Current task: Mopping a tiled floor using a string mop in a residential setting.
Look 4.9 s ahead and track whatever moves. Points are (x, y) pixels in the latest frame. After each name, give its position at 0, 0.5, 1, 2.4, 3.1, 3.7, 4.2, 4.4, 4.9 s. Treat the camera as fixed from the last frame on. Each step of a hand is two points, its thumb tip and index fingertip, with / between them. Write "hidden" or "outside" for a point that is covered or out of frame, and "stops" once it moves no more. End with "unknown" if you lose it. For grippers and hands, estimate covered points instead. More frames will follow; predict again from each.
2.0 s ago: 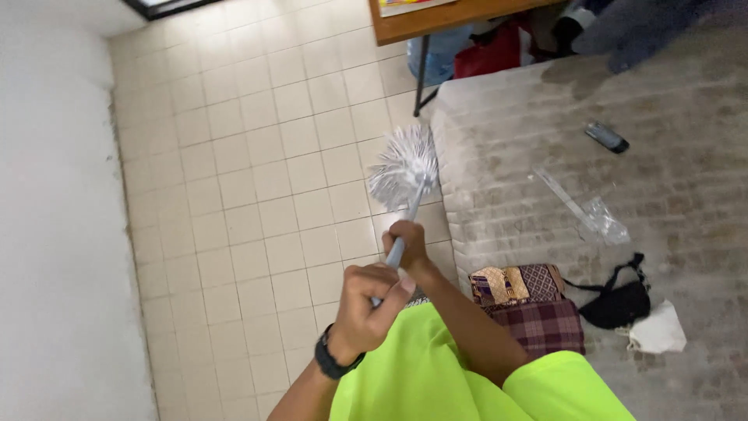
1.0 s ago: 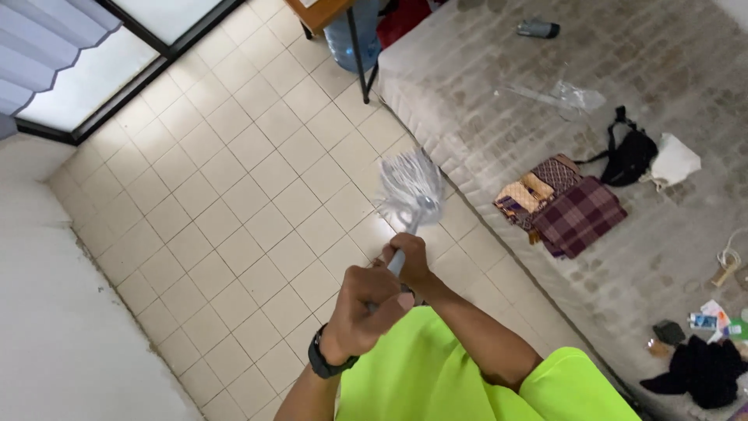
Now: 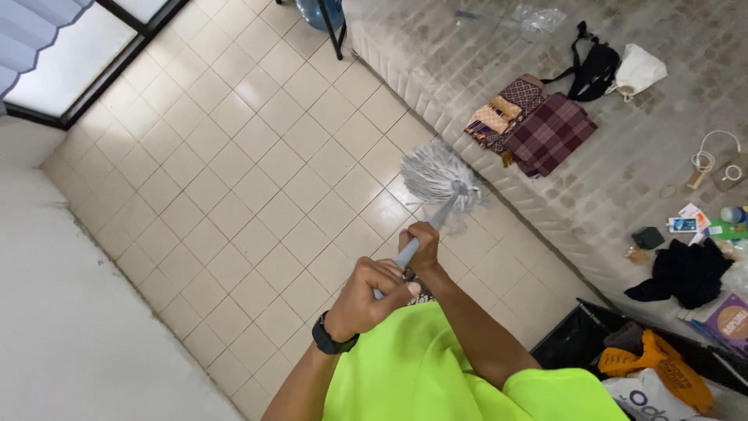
string mop with grey handle: (450, 199) (344, 217) (345, 310) (306, 381) outside outside outside outside outside
left hand: (421, 286)/(392, 315) (337, 358)/(308, 384) outside outside outside outside outside outside outside
right hand: (408, 229)/(412, 246) (337, 268)/(342, 277) (334, 311)/(336, 331) (328, 391)/(336, 402) outside outside outside outside outside

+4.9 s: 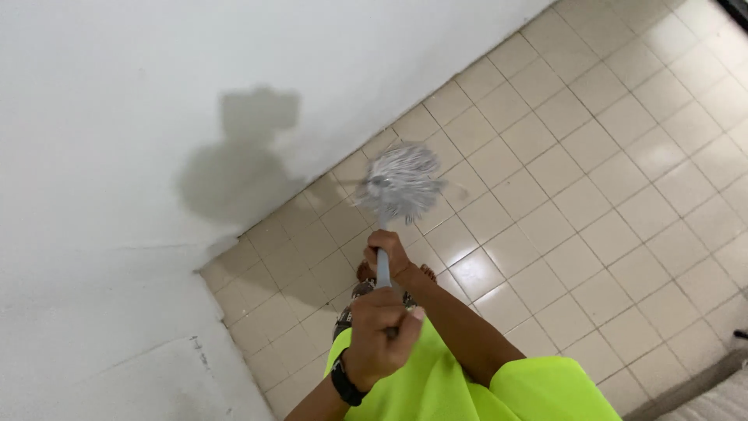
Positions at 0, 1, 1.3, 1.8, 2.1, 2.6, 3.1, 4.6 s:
string mop with grey handle: (382, 193) (374, 99) (389, 77) (482, 43) (440, 93) (540, 150) (473, 275) outside
left hand: (422, 307)/(391, 340) (415, 145)/(389, 184) (468, 99)/(435, 134) (510, 102)/(520, 126) (574, 122)/(557, 157) (615, 265)/(579, 292) outside outside
right hand: (364, 245)/(384, 254) (370, 175)/(375, 179) (388, 144)/(405, 161) (451, 128)/(467, 136) (436, 172)/(453, 174) (498, 208)/(520, 220) (457, 316)/(477, 321) outside

